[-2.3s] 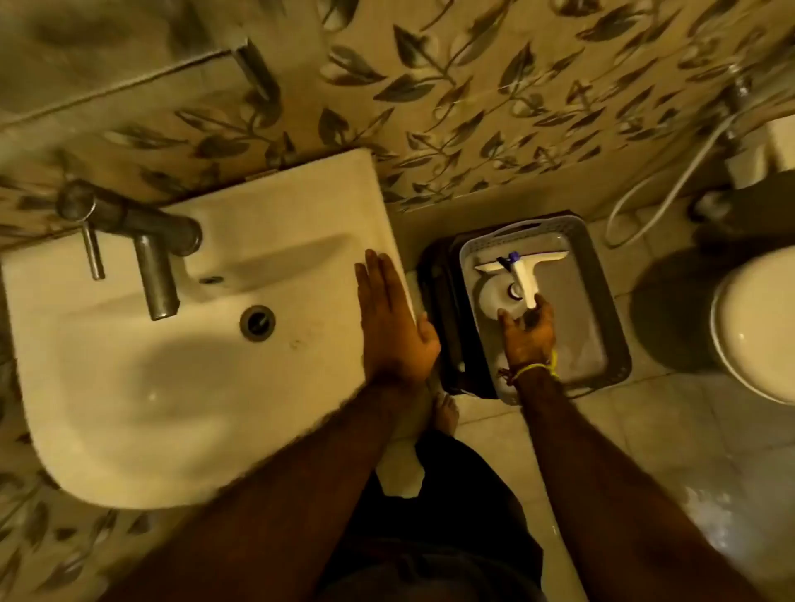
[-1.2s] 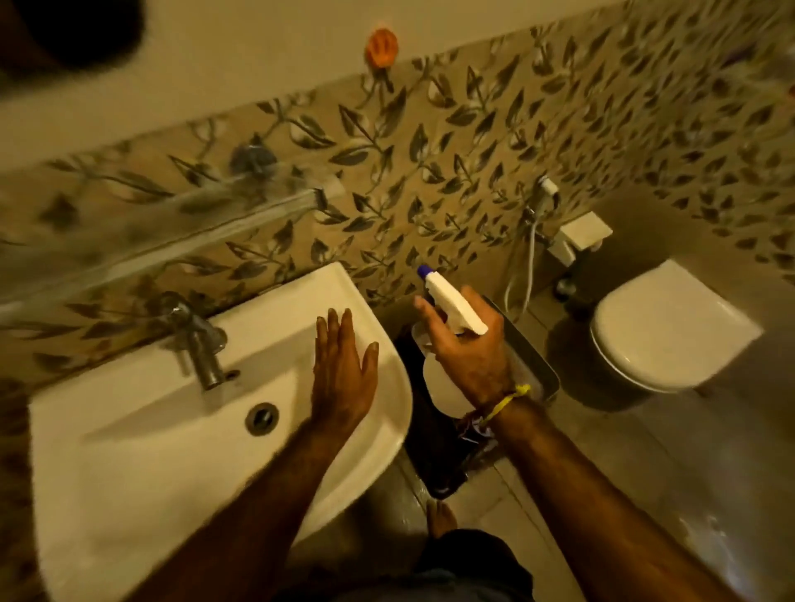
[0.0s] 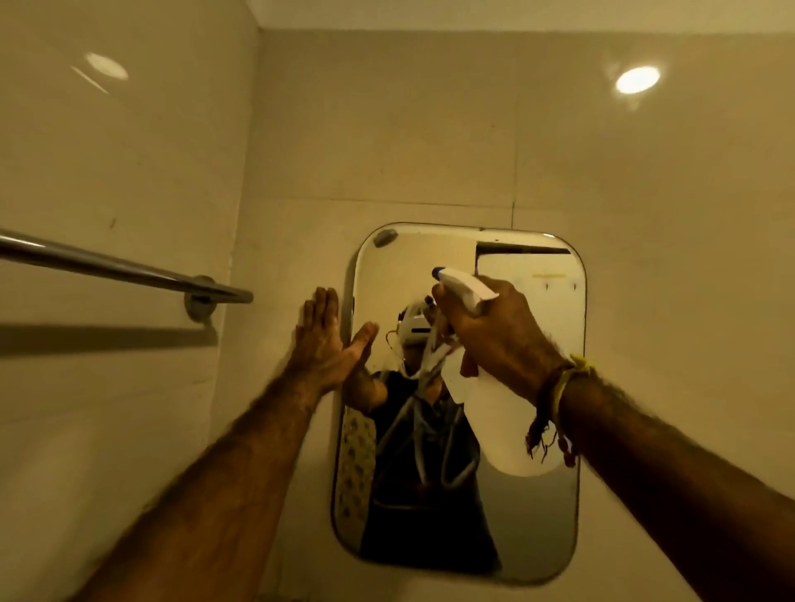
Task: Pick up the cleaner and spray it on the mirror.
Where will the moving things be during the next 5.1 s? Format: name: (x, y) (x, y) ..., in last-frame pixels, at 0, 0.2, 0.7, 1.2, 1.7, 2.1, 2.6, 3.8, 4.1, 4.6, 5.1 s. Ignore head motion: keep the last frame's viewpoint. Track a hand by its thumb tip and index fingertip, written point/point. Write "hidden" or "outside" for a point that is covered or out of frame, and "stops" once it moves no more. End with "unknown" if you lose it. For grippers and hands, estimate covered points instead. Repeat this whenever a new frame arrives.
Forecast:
translucent spray bottle with white trigger head: (497, 379) (510, 376) (623, 386) (453, 431) (555, 425) (530, 505) outside outside outside outside outside
left hand: (372, 325)/(329, 289) (372, 328)/(329, 290) (395, 351)/(340, 315) (374, 372)/(338, 317) (379, 379)/(334, 320) (384, 394)/(338, 342) (358, 429)/(328, 383) (376, 424)/(335, 383) (363, 452)/(325, 406) (357, 476)/(321, 425) (340, 495)/(313, 454)
right hand: (438, 283)/(438, 292) (454, 276)/(457, 293) (604, 270)/(602, 275) (378, 338)/(392, 340) (537, 313)/(538, 307) (463, 396)/(466, 386) (398, 544)/(415, 550) (457, 496)/(466, 486) (430, 547)/(445, 552) (563, 551)/(568, 551) outside

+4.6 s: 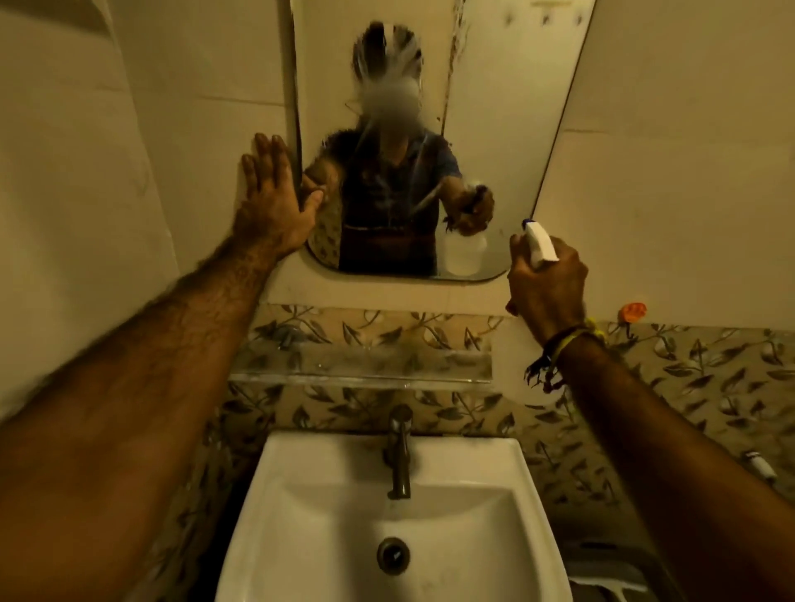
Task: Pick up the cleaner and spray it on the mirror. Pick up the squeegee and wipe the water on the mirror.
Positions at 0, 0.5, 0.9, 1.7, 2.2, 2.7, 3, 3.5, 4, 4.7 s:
translucent spray bottle with white trigger head: (528, 329) (440, 356) (399, 309) (553, 178) (550, 315) (638, 513) outside outside (611, 600) outside
left hand: (322, 196)/(276, 146) (307, 215)/(274, 180) (295, 204)/(275, 171) (313, 87)/(265, 30) (322, 124)/(273, 76) (547, 439)/(539, 393) (575, 546)/(533, 501) (569, 575)/(531, 506) (561, 575)/(532, 507) (561, 575)/(552, 513)
right hand: (513, 236)/(516, 240) (392, 286)/(397, 290) (349, 216)/(358, 223) (559, 17)/(567, 5) (529, 214)/(532, 210) (649, 434)/(637, 438) outside (638, 590)/(642, 600) (598, 561)/(600, 558) outside

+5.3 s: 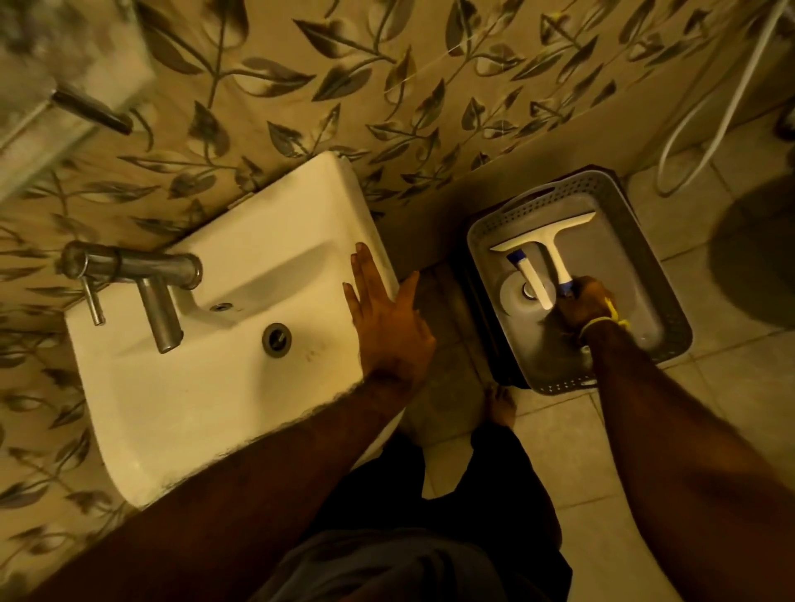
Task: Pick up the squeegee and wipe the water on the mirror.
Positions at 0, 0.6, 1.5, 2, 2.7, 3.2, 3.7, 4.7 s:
white squeegee with blue grip: (556, 261) (623, 185) hidden hidden hidden hidden hidden hidden
left hand: (411, 314)/(411, 271) (426, 307)/(412, 282) unknown
right hand: (558, 292)/(568, 286) (620, 222)/(639, 229) unknown

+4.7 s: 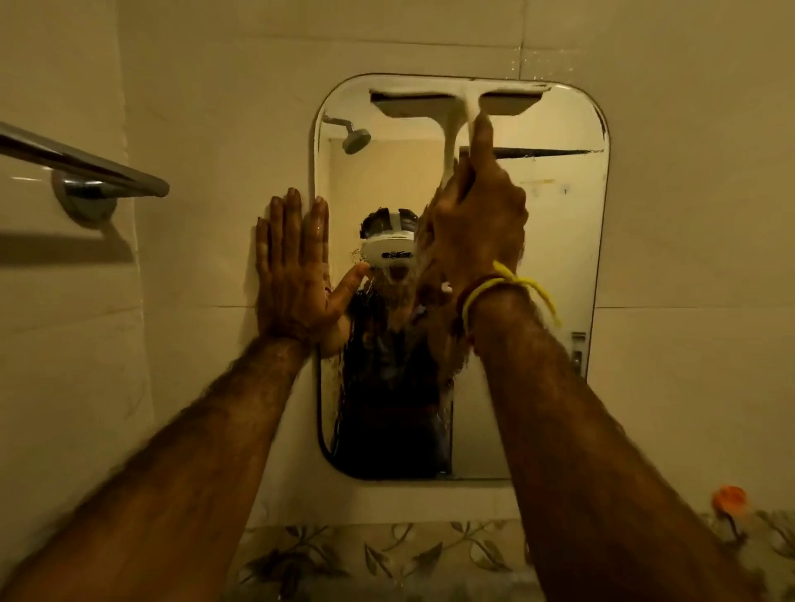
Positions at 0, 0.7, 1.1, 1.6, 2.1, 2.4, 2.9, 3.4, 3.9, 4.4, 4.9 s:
white squeegee with blue grip: (473, 115) (491, 183) (527, 212) (542, 222) (549, 184) (502, 238) (496, 192) (395, 173) (372, 217) (415, 284) (444, 318)
left hand: (360, 260)/(312, 200) (361, 259)/(315, 200) (362, 257)/(311, 196) (363, 260)/(312, 198) (360, 264)/(312, 200) (359, 264)/(312, 201) (361, 268)/(311, 203) (335, 236)/(277, 173) (327, 293)/(268, 238) (299, 301)/(272, 261) (324, 296)/(283, 257)
right hand: (459, 162)/(490, 106) (472, 226)/(513, 175) (504, 250)/(552, 210) (518, 250)/(566, 213) (530, 202)/(567, 162) (484, 263)/(517, 214) (479, 208)/(498, 168) (390, 211)/(403, 143) (381, 258)/(379, 185) (425, 338)/(430, 275) (445, 364)/(459, 309)

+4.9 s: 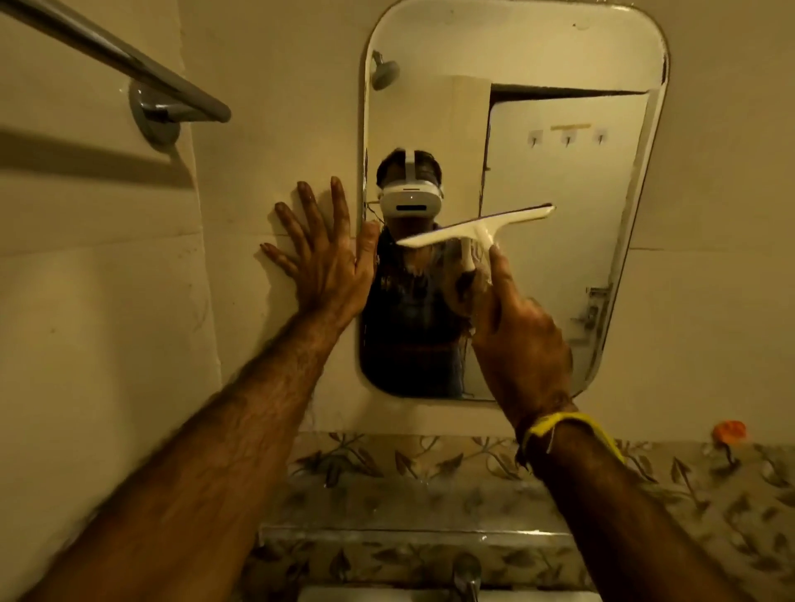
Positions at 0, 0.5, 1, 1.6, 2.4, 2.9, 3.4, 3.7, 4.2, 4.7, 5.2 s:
white squeegee with blue grip: (487, 246) (535, 247) (597, 216) (500, 264) (406, 224) (469, 287) (526, 310) (616, 254) (567, 325) (475, 355) (418, 342)
left hand: (370, 226)/(330, 187) (383, 234)/(338, 200) (379, 235)/(337, 200) (374, 247)/(344, 203) (352, 257)/(312, 214) (377, 268)/(338, 233) (392, 287)/(344, 250) (398, 289)/(346, 252) (391, 309)/(348, 266) (373, 308)/(353, 264) (348, 307)/(338, 266)
right hand: (486, 288)/(502, 237) (530, 280)/(553, 233) (583, 238)/(618, 206) (478, 291)/(520, 254) (421, 277)/(423, 214) (476, 336)/(488, 284) (508, 349)/(540, 302) (604, 277)/(635, 247) (545, 350)/(581, 321) (461, 389)/(496, 351) (426, 399)/(433, 347)

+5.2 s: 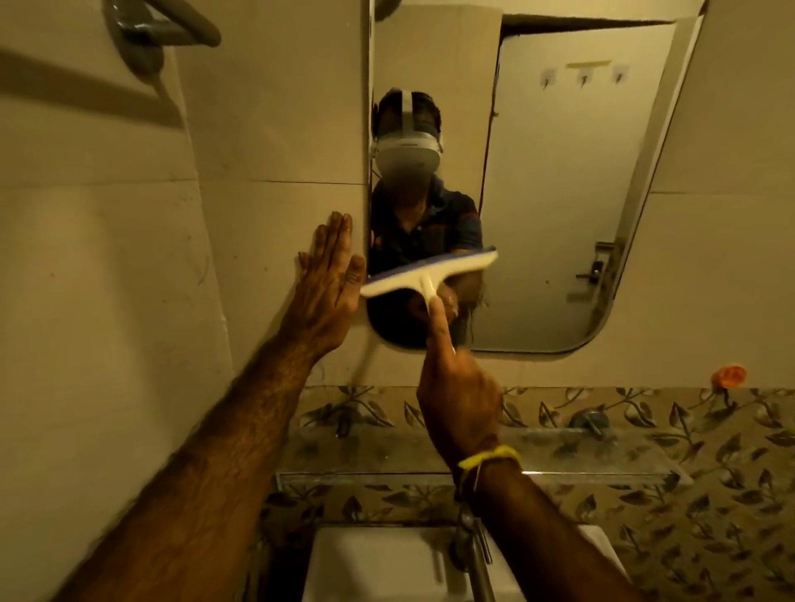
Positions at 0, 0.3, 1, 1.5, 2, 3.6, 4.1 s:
white squeegee with blue grip: (430, 293) (422, 313) (477, 301) (546, 272) (626, 249) (361, 319) (475, 27)
left hand: (357, 258)/(345, 216) (359, 257)/(344, 217) (398, 286)/(356, 251) (400, 285)/(356, 251) (401, 289)/(355, 255) (315, 243)/(307, 206) (378, 125)/(349, 84)
right hand: (439, 350)/(446, 297) (442, 372)/(438, 318) (488, 358)/(493, 305) (542, 321)/(565, 276) (611, 292)/(649, 253) (366, 325)/(367, 308) (470, 49)/outside

